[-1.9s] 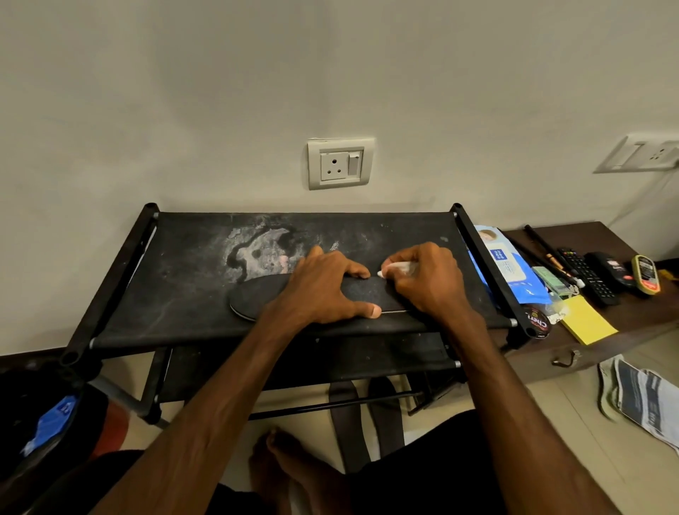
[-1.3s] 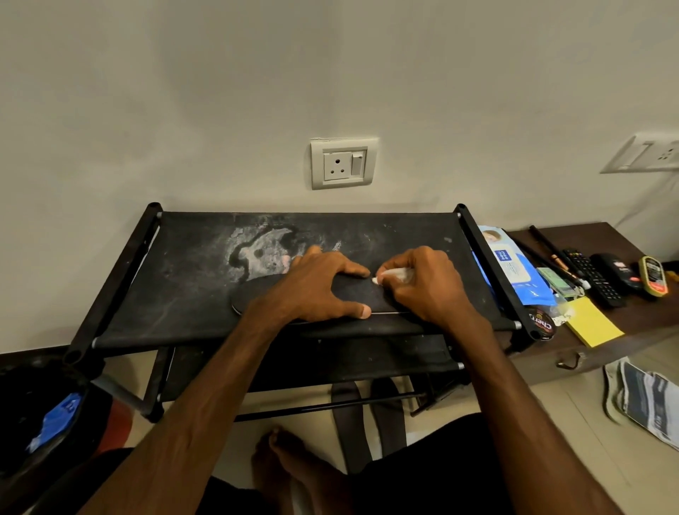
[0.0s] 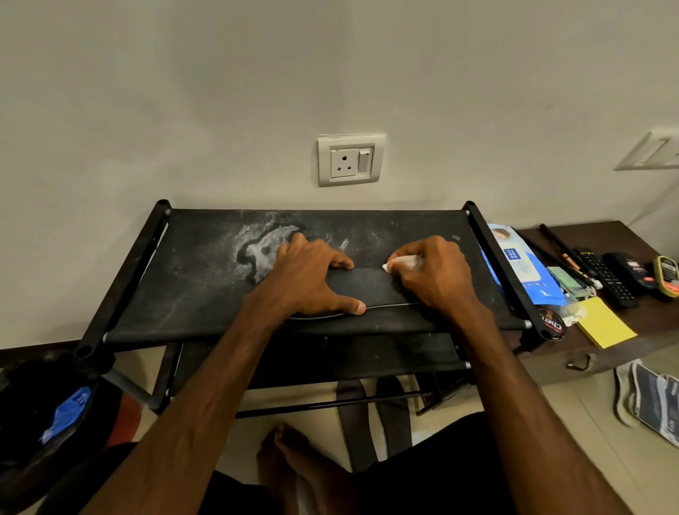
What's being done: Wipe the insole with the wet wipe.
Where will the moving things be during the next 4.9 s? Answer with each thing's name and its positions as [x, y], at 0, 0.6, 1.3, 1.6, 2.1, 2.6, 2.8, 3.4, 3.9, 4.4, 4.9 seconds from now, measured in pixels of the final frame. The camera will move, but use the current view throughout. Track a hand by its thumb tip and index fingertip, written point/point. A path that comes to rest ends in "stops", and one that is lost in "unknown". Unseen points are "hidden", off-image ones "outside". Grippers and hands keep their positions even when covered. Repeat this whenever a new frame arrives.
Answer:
white wet wipe: [402, 263] [396, 264] [368, 273] [416, 266] [378, 268] [365, 268] [376, 271] [420, 284] [421, 285] [379, 294] [378, 282]
plain dark insole: [363, 289] [360, 289] [356, 291] [383, 282] [369, 286] [366, 286] [365, 286] [371, 285] [371, 281] [374, 277] [384, 279]
left hand: [366, 305]/[354, 262] [367, 306]/[355, 260] [365, 303]/[357, 267] [395, 297]/[374, 250] [359, 308]/[339, 256] [359, 309]/[341, 259] [359, 308]/[339, 257] [362, 308]/[340, 255] [361, 306]/[338, 250] [345, 307]/[325, 257] [338, 306]/[319, 262]
right hand: [392, 263]/[389, 258] [391, 267]/[385, 263] [355, 275]/[353, 272] [409, 263]/[405, 260] [372, 268]/[367, 269] [361, 271]/[356, 271] [364, 273]/[360, 270] [410, 281]/[408, 279] [410, 283]/[407, 279] [363, 292]/[361, 292] [363, 283]/[360, 281]

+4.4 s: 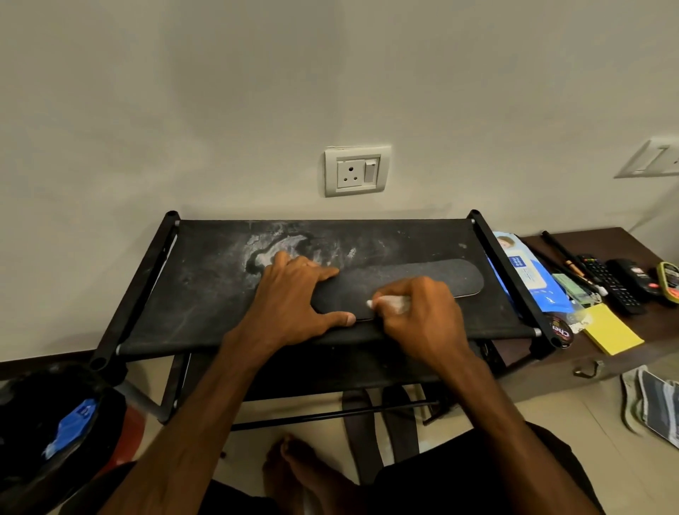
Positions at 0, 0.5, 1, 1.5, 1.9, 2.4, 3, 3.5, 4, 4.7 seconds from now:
white wet wipe: [389, 304] [388, 291] [389, 272] [377, 266] [361, 267] [330, 287] [336, 288] [359, 298] [429, 294] [435, 256]
plain dark insole: [384, 287] [394, 288] [397, 286] [397, 285] [400, 287] [401, 286] [401, 286] [401, 288] [401, 289] [392, 258]
left hand: [356, 317]/[334, 267] [349, 316]/[329, 271] [345, 315]/[330, 271] [345, 315]/[330, 273] [342, 315]/[316, 253] [326, 316]/[298, 237] [342, 314]/[313, 243] [345, 312]/[329, 254] [347, 317]/[335, 268] [324, 265]/[311, 239]
right hand: [374, 302]/[371, 302] [373, 293]/[369, 291] [378, 275]/[373, 270] [371, 267]/[367, 267] [356, 269]/[351, 268] [321, 293]/[315, 287] [318, 298]/[312, 289] [351, 305]/[337, 306] [416, 302]/[408, 302] [416, 252]/[418, 246]

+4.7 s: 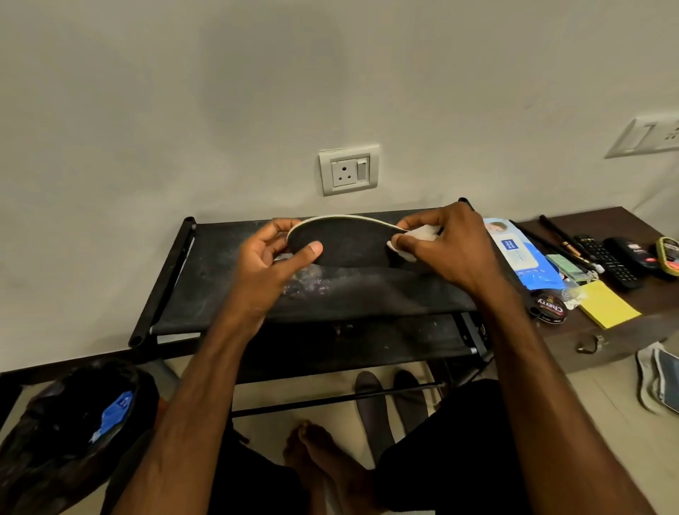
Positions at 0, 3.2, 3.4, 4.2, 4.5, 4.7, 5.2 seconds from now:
white wet wipe: [414, 238] [258, 464] [257, 463] [182, 467] [94, 493] outside [141, 273]
plain dark insole: [377, 242] [276, 446] stops
dark insole with white chalk marks: hidden [223, 483] [222, 483] [113, 508] outside outside [85, 310]
left hand: [316, 250]/[305, 229] [261, 494]/outside [262, 501]/outside [123, 508]/outside outside outside [75, 412]/outside
right hand: [397, 235]/[399, 230] [260, 465]/[260, 462] [248, 459]/[265, 456] [179, 477]/[187, 466] [72, 506]/[81, 490] outside [121, 276]/[140, 256]

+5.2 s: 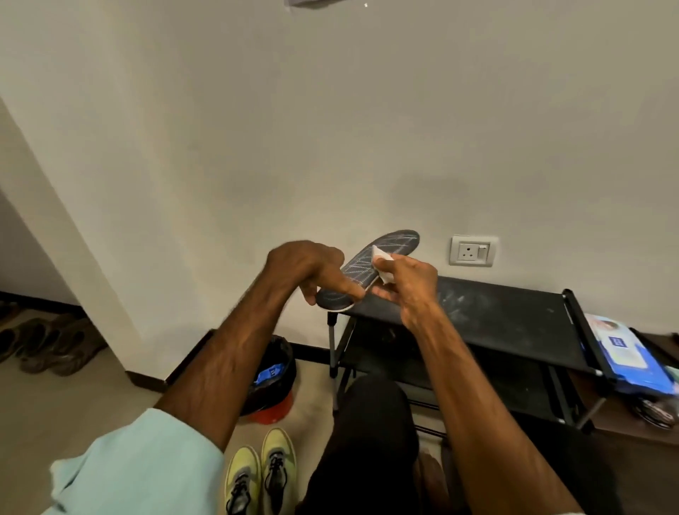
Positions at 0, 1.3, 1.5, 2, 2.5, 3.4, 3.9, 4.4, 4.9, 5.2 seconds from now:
white wet wipe: [382, 263] [462, 274] [456, 286] [455, 299] [453, 303] [454, 305] [444, 307] stops
dark insole with white chalk marks: [367, 269] [475, 305] [483, 313] [487, 318] stops
left hand: [362, 297]/[333, 286] [420, 287]/[421, 294] [427, 295]/[427, 304] [447, 324]/[434, 284] [450, 326]/[429, 276] stops
right hand: [376, 262]/[383, 257] [455, 275]/[453, 272] [450, 288]/[447, 285] [447, 302]/[442, 294] [448, 305]/[442, 302] [449, 307]/[444, 305] [436, 308]/[431, 307] [437, 307]/[430, 303] [440, 312]/[432, 307] [440, 316]/[430, 311]

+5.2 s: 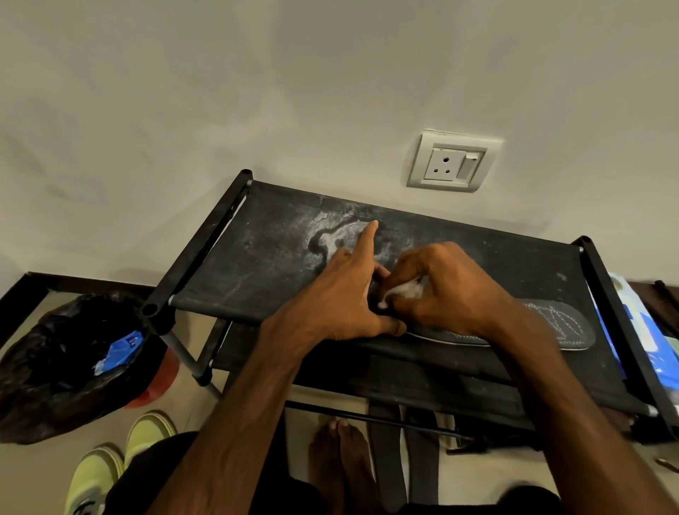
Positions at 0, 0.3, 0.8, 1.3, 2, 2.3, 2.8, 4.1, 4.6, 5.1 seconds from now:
white wet wipe: [404, 291] [408, 296] [420, 270] [422, 307] [416, 295] [393, 280] [426, 268] [418, 275] [413, 278] [429, 271]
left hand: [406, 331]/[374, 218] [406, 332]/[375, 218] [380, 321]/[378, 225] [378, 311]/[377, 227] [373, 311]/[374, 227] [376, 313]/[380, 226] [376, 313]/[375, 228] [405, 325]/[378, 222] [404, 327]/[379, 224] [405, 327]/[386, 230]
right hand: [391, 302]/[373, 295] [397, 308]/[377, 305] [406, 274]/[392, 267] [408, 321]/[391, 321] [405, 305]/[385, 302] [377, 289]/[365, 279] [407, 271]/[400, 265] [404, 285]/[391, 276] [397, 286]/[386, 277] [414, 278]/[403, 270]

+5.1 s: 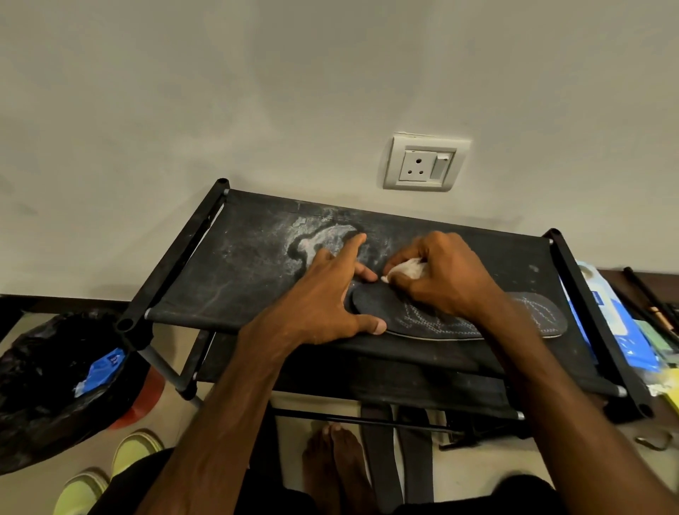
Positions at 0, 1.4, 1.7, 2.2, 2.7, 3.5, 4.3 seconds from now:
white wet wipe: [406, 270] [424, 306] [403, 290] [403, 283] [410, 272] [402, 275] [430, 264]
left hand: [386, 326]/[363, 232] [385, 325]/[363, 231] [384, 325]/[359, 229] [385, 324]/[359, 227] [387, 325]/[361, 228] [386, 327]/[361, 228] [415, 334]/[391, 231]
right hand: [392, 278]/[382, 270] [413, 322]/[399, 320] [390, 299]/[376, 294] [384, 294]/[376, 286] [394, 279]/[391, 276] [386, 289]/[386, 281] [409, 270]/[407, 265]

